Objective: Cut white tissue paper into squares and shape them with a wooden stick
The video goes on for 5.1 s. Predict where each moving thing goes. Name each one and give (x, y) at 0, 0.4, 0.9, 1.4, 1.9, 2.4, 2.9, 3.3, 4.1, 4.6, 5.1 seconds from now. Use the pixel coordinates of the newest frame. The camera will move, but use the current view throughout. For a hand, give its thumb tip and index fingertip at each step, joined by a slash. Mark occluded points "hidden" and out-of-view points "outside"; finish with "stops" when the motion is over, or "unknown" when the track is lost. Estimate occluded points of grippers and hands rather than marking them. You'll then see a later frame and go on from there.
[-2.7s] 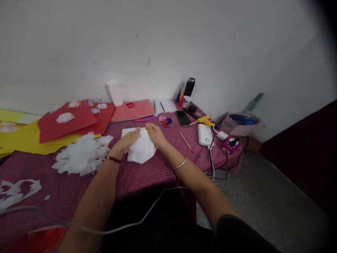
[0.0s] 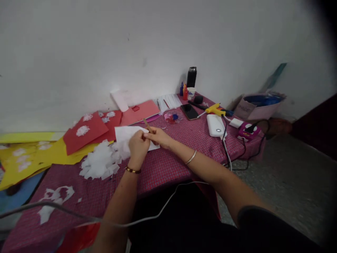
wooden stick: (148, 127) (154, 124) (150, 129) (151, 130) (151, 134) (162, 122) (159, 122) (159, 120) (163, 117) (159, 121) (158, 122)
white tissue paper sheet: (128, 138) (149, 138) (147, 146) (147, 149) (148, 145) (150, 152) stops
left hand: (145, 136)/(144, 139) (147, 135)/(145, 127) (143, 133)/(143, 136) (140, 133)/(140, 134) (144, 136)/(145, 135) (147, 134)/(148, 136) (148, 134)/(151, 133) (149, 136)/(152, 135) (147, 135)/(150, 135) (150, 137)/(148, 136) (148, 137)/(150, 135)
right hand: (144, 135)/(144, 134) (148, 130)/(151, 132) (148, 137)/(149, 136) (152, 141)/(151, 140) (154, 143)/(156, 142) (160, 115)/(156, 124) (157, 119)/(154, 124) (156, 119)/(154, 123) (160, 115)/(158, 119) (153, 122)/(154, 123) (151, 124)/(153, 125)

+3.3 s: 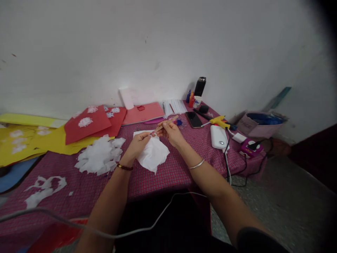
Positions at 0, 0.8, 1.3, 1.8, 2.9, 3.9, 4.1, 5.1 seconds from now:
wooden stick: (166, 123) (171, 121) (166, 124) (165, 125) (166, 124) (168, 123) (166, 123) (163, 133)
left hand: (153, 137)/(156, 137) (151, 136)/(153, 136) (153, 139)/(151, 137) (150, 138)/(153, 136) (151, 138)/(152, 137) (151, 139)/(153, 138) (151, 137)/(153, 137) (151, 139)/(148, 138)
right hand: (162, 121)/(159, 125) (166, 118)/(164, 122) (159, 124)/(160, 125) (157, 126)/(158, 127) (160, 123)/(160, 124) (160, 124)/(159, 124) (157, 127)/(157, 128) (153, 138)/(156, 138)

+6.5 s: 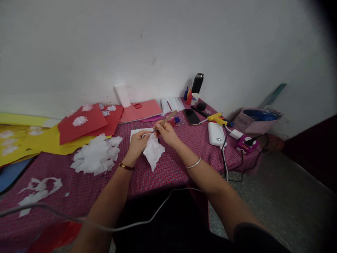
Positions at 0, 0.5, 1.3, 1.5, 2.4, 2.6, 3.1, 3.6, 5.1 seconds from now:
wooden stick: (166, 120) (164, 121) (166, 120) (165, 120) (164, 120) (167, 119) (165, 119) (164, 120) (160, 131)
right hand: (155, 124)/(155, 128) (154, 124)/(154, 129) (154, 123)/(155, 127) (155, 124)/(155, 127) (153, 125)/(154, 128) (156, 122)/(156, 126) (154, 124)/(155, 127) (154, 125)/(154, 128) (154, 131)/(152, 130)

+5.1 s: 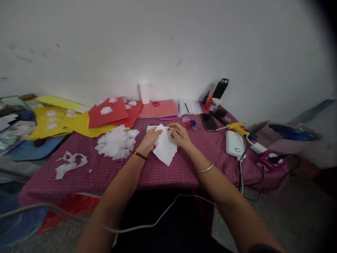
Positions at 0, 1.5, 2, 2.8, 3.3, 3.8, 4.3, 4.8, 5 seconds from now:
wooden stick: (176, 131) (180, 131) (184, 130) (183, 122) (180, 123) stops
white tissue paper sheet: (165, 145) (163, 148) (166, 152) stops
left hand: (164, 132)/(164, 130) (167, 133)/(164, 132) (166, 135)/(167, 135) (167, 137)/(168, 139) (168, 137)/(167, 139) (166, 136)/(166, 138) (166, 137)/(166, 139) (167, 136)/(164, 141) (170, 137)/(168, 139)
right hand: (170, 129)/(168, 128) (166, 132)/(169, 135) (172, 127)/(170, 126) (172, 124)/(170, 127) (168, 128)/(167, 130) stops

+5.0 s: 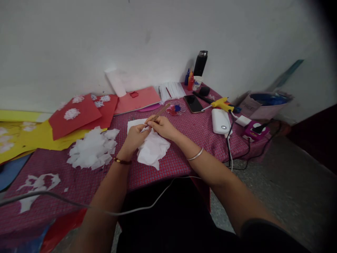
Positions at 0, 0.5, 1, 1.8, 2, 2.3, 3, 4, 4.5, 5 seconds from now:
wooden stick: (159, 114) (161, 111) (163, 110) (164, 109) (162, 110) (164, 109) (163, 109) (162, 110) (163, 112) (172, 105)
white tissue paper sheet: (153, 148) (151, 147) (151, 147) (151, 147) (152, 147) (151, 147) (152, 147) (152, 147) (150, 145) (146, 132)
left hand: (152, 130)/(151, 133) (148, 129)/(150, 129) (148, 130)/(148, 129) (149, 128)/(145, 130) (149, 129)/(147, 130) (148, 128)/(146, 129) (148, 129)/(147, 128) (149, 129)/(148, 127) (147, 128)/(143, 124) (126, 120)/(123, 117)
right hand: (147, 123)/(146, 125) (149, 121)/(147, 124) (150, 119)/(149, 121) (151, 117)/(150, 119) (149, 119)/(149, 121) (150, 117)/(150, 119) (150, 118)/(150, 120) (149, 121)/(148, 122) (149, 119)/(148, 121) (159, 110)/(157, 113)

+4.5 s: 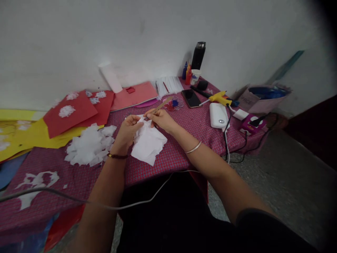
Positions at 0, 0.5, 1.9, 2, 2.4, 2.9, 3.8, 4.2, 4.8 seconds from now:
wooden stick: (160, 107) (169, 100) (153, 119) (154, 119) (162, 107) (162, 107) (174, 103) (167, 94) (146, 105)
white tissue paper sheet: (148, 141) (143, 128) (147, 134) (147, 134) (146, 131) (146, 131) (138, 117) (144, 123) (147, 128)
left hand: (144, 124)/(140, 120) (122, 116)/(119, 113) (141, 122)/(144, 125) (141, 121)/(144, 126) (140, 120)/(142, 121) (144, 115)/(145, 121) (136, 117)/(137, 120) (139, 120)/(138, 123) (145, 121)/(143, 122)
right hand: (145, 115)/(145, 117) (156, 106)/(154, 108) (143, 120)/(139, 120) (143, 120)/(139, 120) (147, 112)/(145, 114) (144, 114)/(144, 116) (159, 103)/(157, 104) (160, 97)/(159, 105) (151, 118)/(155, 118)

